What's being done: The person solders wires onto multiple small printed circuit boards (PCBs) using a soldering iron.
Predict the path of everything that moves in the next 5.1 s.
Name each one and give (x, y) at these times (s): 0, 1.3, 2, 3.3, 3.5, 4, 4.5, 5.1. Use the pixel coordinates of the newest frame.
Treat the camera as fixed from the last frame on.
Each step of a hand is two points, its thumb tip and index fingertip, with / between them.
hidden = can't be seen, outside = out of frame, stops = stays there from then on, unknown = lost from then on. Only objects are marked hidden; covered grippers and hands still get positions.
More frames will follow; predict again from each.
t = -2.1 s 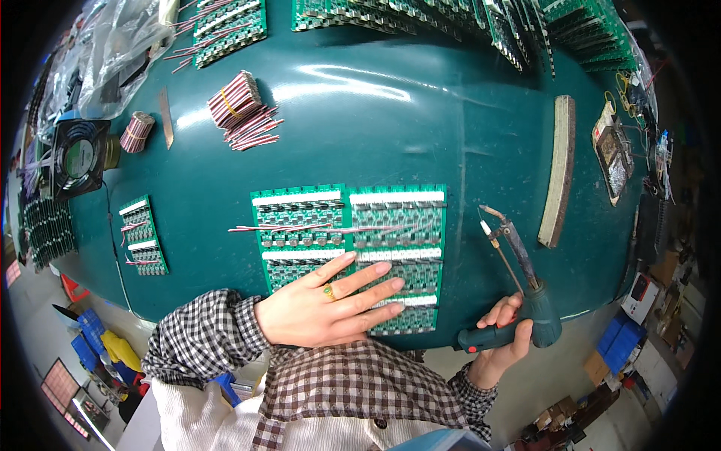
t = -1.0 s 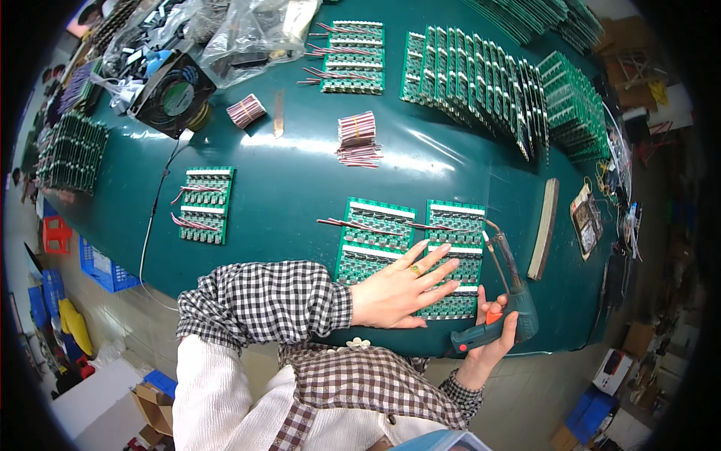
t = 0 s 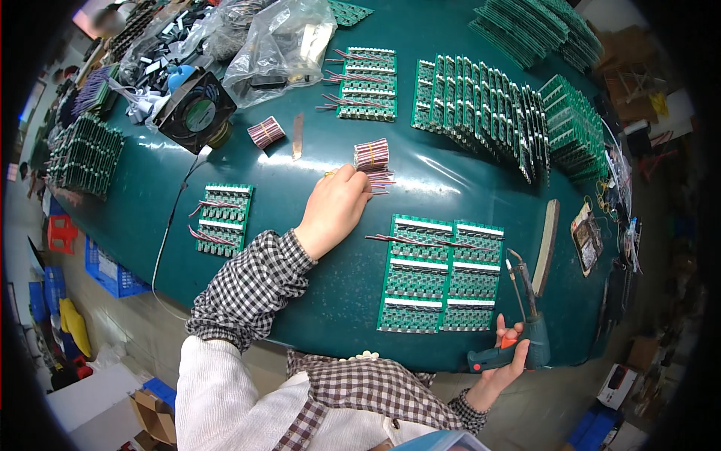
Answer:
teal soldering gun: (533, 327) (515, 333) (496, 346) (453, 360) (452, 359) stops
short red, white and black wire: hidden (373, 248) (373, 275) (376, 284) stops
left hand: (367, 196)/(364, 187) (370, 247)/(366, 245) (375, 276)/(372, 271) unknown
right hand: (527, 339)/(519, 324) (504, 351)/(500, 331) (479, 372)/(484, 344) (426, 381)/(439, 368) (424, 381)/(433, 372) stops

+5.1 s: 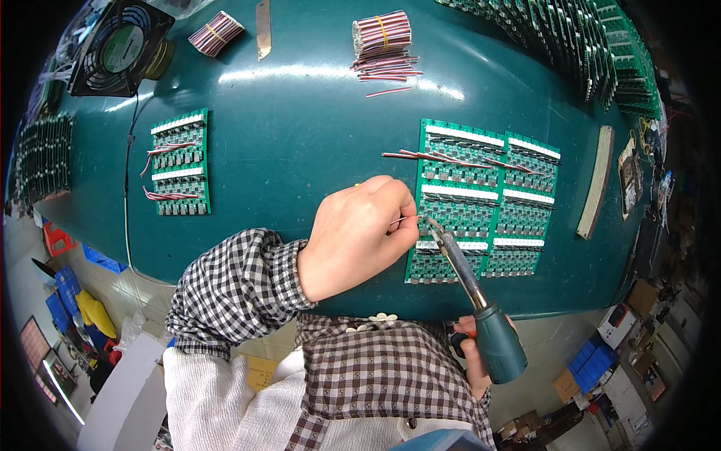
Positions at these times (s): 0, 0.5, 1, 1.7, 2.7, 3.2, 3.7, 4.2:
teal soldering gun: (486, 311) (484, 309) (483, 309) (487, 312) (489, 313) (491, 311) (488, 312) (517, 303)
left hand: (406, 220)/(401, 213) (405, 218)/(402, 213) (405, 218)/(401, 213) (406, 218)/(403, 213) (406, 218)/(403, 214) (416, 218)/(413, 212) (405, 218)/(402, 214) (376, 160)/(374, 144)
right hand: (456, 338)/(466, 322) (453, 338)/(465, 320) (452, 338)/(465, 320) (455, 339)/(464, 323) (458, 340)/(466, 325) (457, 336)/(467, 321) (457, 339)/(463, 326) (494, 333)/(498, 304)

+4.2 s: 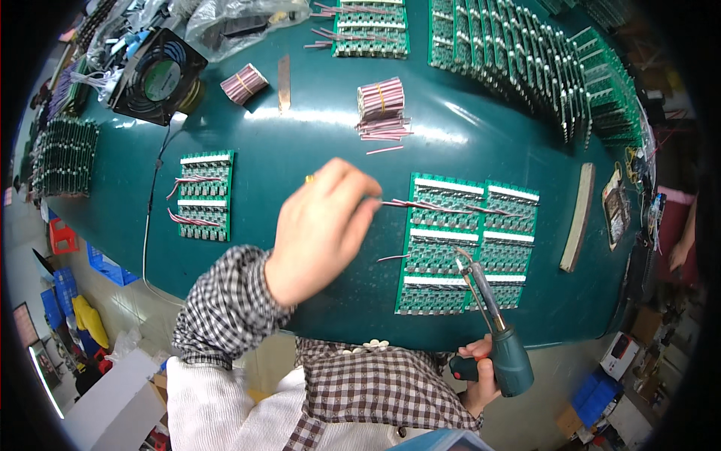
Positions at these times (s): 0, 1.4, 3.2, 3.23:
teal soldering gun: (502, 334) (504, 336) (479, 338) (480, 339)
short red, white and black wire: (384, 150) hidden (404, 258) (404, 258)
left hand: (372, 206)/(370, 192) (405, 270)/(411, 261) (409, 258)/(404, 252) (409, 257)/(404, 252)
right hand: (480, 362)/(485, 336) (483, 364)/(482, 344) (451, 364)/(458, 353) (451, 364)/(459, 353)

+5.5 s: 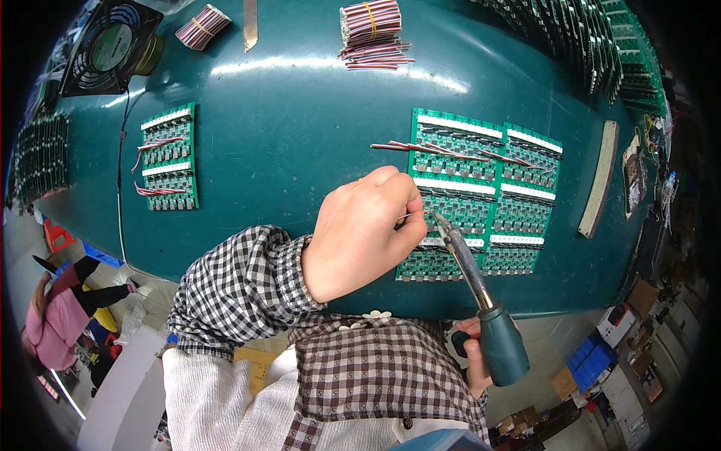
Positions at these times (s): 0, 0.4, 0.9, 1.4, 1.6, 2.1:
right hand: (455, 338)/(464, 323) (459, 339)/(468, 323) (462, 342)/(470, 322) (456, 341)/(467, 322) (455, 340)/(466, 323) (457, 344)/(479, 317)

